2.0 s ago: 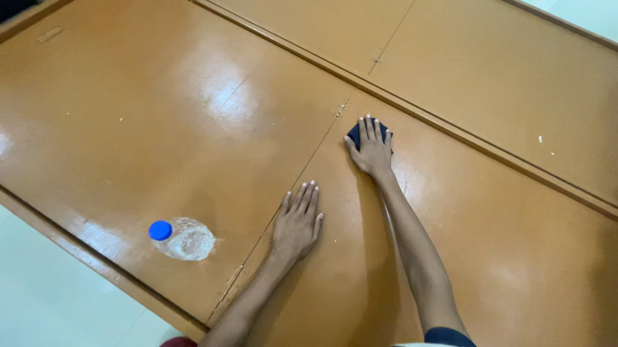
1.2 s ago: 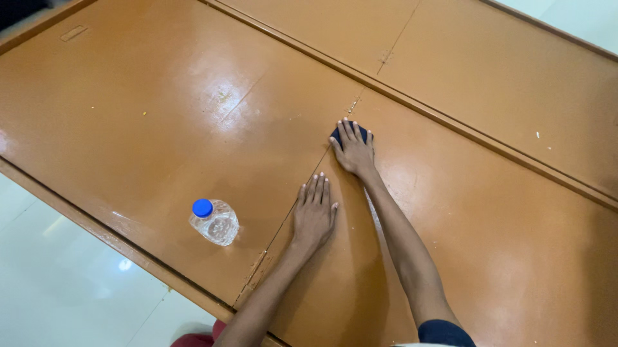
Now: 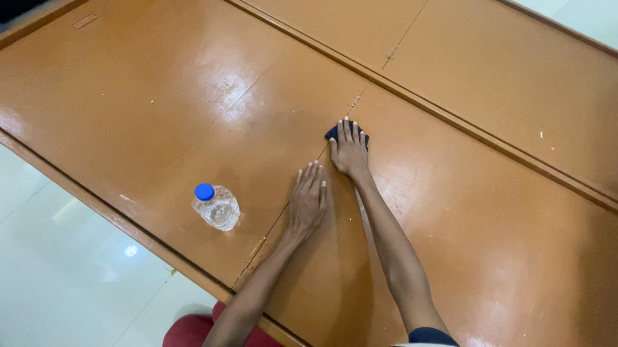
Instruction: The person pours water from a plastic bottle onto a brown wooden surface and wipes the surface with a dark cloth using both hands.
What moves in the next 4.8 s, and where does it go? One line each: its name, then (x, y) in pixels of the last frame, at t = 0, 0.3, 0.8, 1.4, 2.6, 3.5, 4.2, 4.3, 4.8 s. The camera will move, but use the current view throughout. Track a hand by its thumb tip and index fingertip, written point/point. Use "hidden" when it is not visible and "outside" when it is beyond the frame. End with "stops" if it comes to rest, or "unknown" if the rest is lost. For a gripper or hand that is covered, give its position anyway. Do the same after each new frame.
dark navy cloth: (347, 136) (340, 172) (361, 118) (365, 148) (381, 165) (359, 148) (358, 149) (359, 135) (349, 167)
left hand: (324, 180)/(319, 162) (324, 203)/(320, 184) (312, 224)/(308, 205) (310, 240)/(308, 212) (308, 228)/(305, 206) (313, 242)/(301, 207) (316, 244)/(304, 210) (317, 246)/(304, 211) (311, 246)/(300, 212)
right hand: (332, 139)/(343, 121) (326, 184)/(330, 160) (348, 121)/(357, 103) (354, 154)/(359, 133) (365, 171)/(371, 151) (344, 153)/(351, 133) (347, 154)/(351, 133) (347, 140)/(352, 120) (338, 174)/(343, 151)

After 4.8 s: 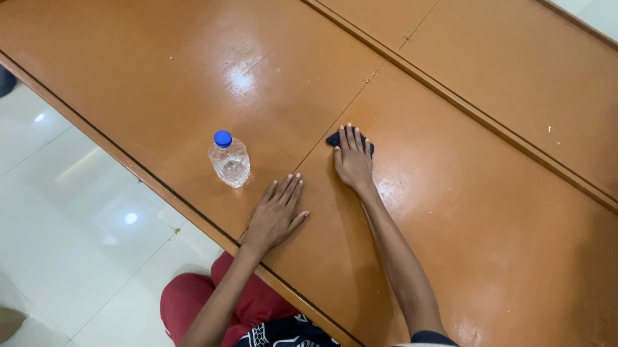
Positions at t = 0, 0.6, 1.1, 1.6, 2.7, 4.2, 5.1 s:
dark navy cloth: (350, 143) (364, 93) (353, 128) (362, 105) (328, 162) (343, 170) (283, 229)
left hand: (307, 212)/(299, 179) (310, 209)/(300, 176) (309, 209)/(300, 175) (312, 207)/(305, 177) (301, 193)/(297, 185) (258, 209)/(269, 187) (262, 217)/(270, 202)
right hand: (338, 148)/(345, 127) (350, 97)/(358, 79) (341, 134)/(345, 113) (348, 109)/(354, 91) (317, 171)/(318, 147) (332, 177)/(333, 155) (269, 251)/(263, 232)

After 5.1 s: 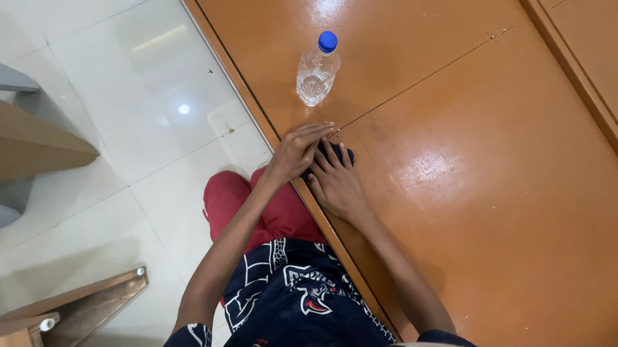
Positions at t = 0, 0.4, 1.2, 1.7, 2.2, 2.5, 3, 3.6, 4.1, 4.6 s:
dark navy cloth: (330, 160) (351, 216) (371, 219) (363, 184) (384, 221) (381, 193) (400, 225) (410, 259) (426, 254) (446, 254)
left hand: (315, 140)/(330, 127) (318, 155)/(341, 135) (367, 155)/(377, 133) (359, 145)/(368, 123) (364, 152)/(371, 139) (361, 161)/(363, 155) (394, 182)/(407, 161) (392, 180)/(406, 157) (392, 181)/(407, 158) (398, 190)/(417, 170)
right hand: (310, 176)/(309, 156) (339, 230)/(332, 201) (355, 230)/(353, 200) (346, 195)/(350, 167) (365, 230)/(371, 202) (363, 200)/(372, 174) (379, 229)/(390, 201) (393, 262)/(405, 235) (408, 255)/(424, 231) (427, 252)/(448, 233)

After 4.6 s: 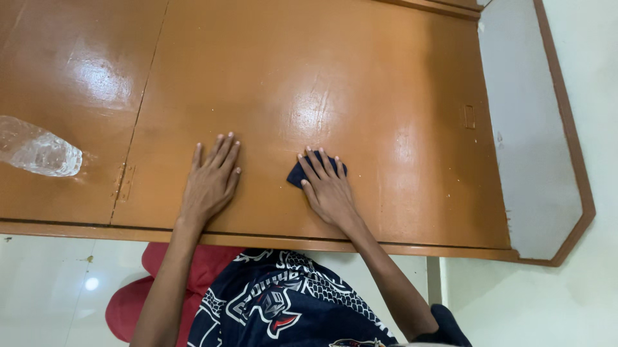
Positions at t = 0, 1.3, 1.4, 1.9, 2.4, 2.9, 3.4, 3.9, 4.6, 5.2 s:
dark navy cloth: (316, 171) (394, 198) (397, 194) (398, 168) (394, 164) (392, 164) (391, 165) (389, 165) (394, 169) (386, 176)
clear plastic water bottle with blue cap: (31, 147) (31, 147) (31, 147) (96, 139) (291, 127) (305, 132) (289, 120) (287, 117) (310, 118) (297, 120)
left hand: (237, 168)/(235, 141) (131, 177)/(72, 187) (80, 172)/outside (115, 136)/(81, 126) (305, 140)/(281, 104) (306, 149)/(326, 113) (296, 139)/(304, 111) (293, 128)/(299, 112) (315, 136)/(338, 98) (305, 139)/(327, 95)
right hand: (303, 183)/(302, 156) (377, 206)/(387, 181) (380, 201)/(391, 177) (375, 174)/(389, 149) (374, 170)/(386, 147) (370, 170)/(383, 147) (371, 171)/(384, 147) (369, 171)/(382, 147) (372, 158)/(380, 138) (346, 113)/(343, 100)

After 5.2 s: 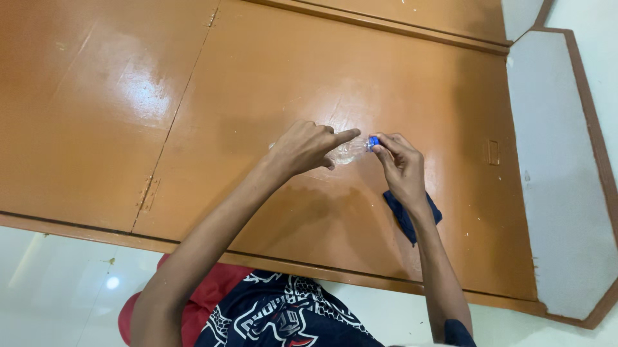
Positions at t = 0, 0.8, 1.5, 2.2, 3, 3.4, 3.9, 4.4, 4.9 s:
dark navy cloth: (411, 213) (407, 202) (404, 199) (366, 134) (373, 130) (299, 172) (401, 136) (327, 161) (315, 123)
clear plastic water bottle with blue cap: (326, 151) (303, 148) (270, 123) (67, 152) (75, 152) stops
left hand: (332, 169)/(357, 130) (312, 139)/(322, 140) (287, 132)/(266, 84) (83, 159)/outside (248, 168)/(241, 141) stops
right hand: (375, 147)/(372, 135) (397, 203)/(413, 179) (383, 201)/(390, 177) (362, 127)/(362, 114) (362, 134)/(365, 113) (292, 189)/(284, 165) (391, 139)/(397, 119) (316, 176)/(313, 153) (304, 143)/(312, 117)

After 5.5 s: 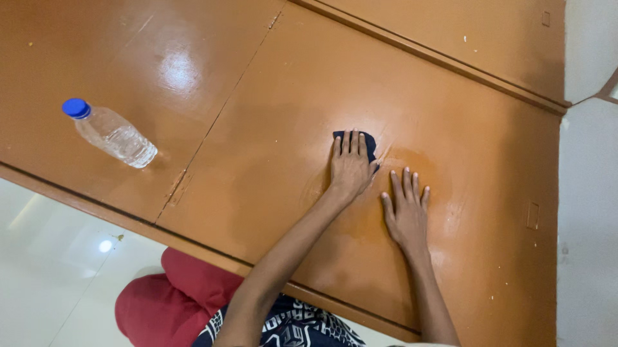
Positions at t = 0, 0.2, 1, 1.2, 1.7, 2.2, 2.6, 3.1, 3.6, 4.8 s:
dark navy cloth: (355, 148) (358, 139) (334, 172) (330, 169) (343, 117) (309, 191) (317, 156) (324, 108) (293, 180) (297, 127)
left hand: (375, 164)/(359, 136) (376, 148)/(364, 122) (347, 186)/(346, 160) (343, 181)/(343, 154) (356, 125)/(354, 102) (321, 206)/(319, 177) (331, 162)/(324, 135) (336, 113)/(331, 91) (307, 192)/(304, 162) (310, 136)/(310, 115)
right hand: (384, 195)/(396, 172) (381, 195)/(394, 172) (382, 193)/(394, 171) (378, 195)/(391, 174) (381, 193)/(393, 172) (384, 191)/(396, 172) (354, 173)/(360, 155) (346, 173)/(356, 149) (341, 170)/(353, 146) (338, 143)/(348, 124)

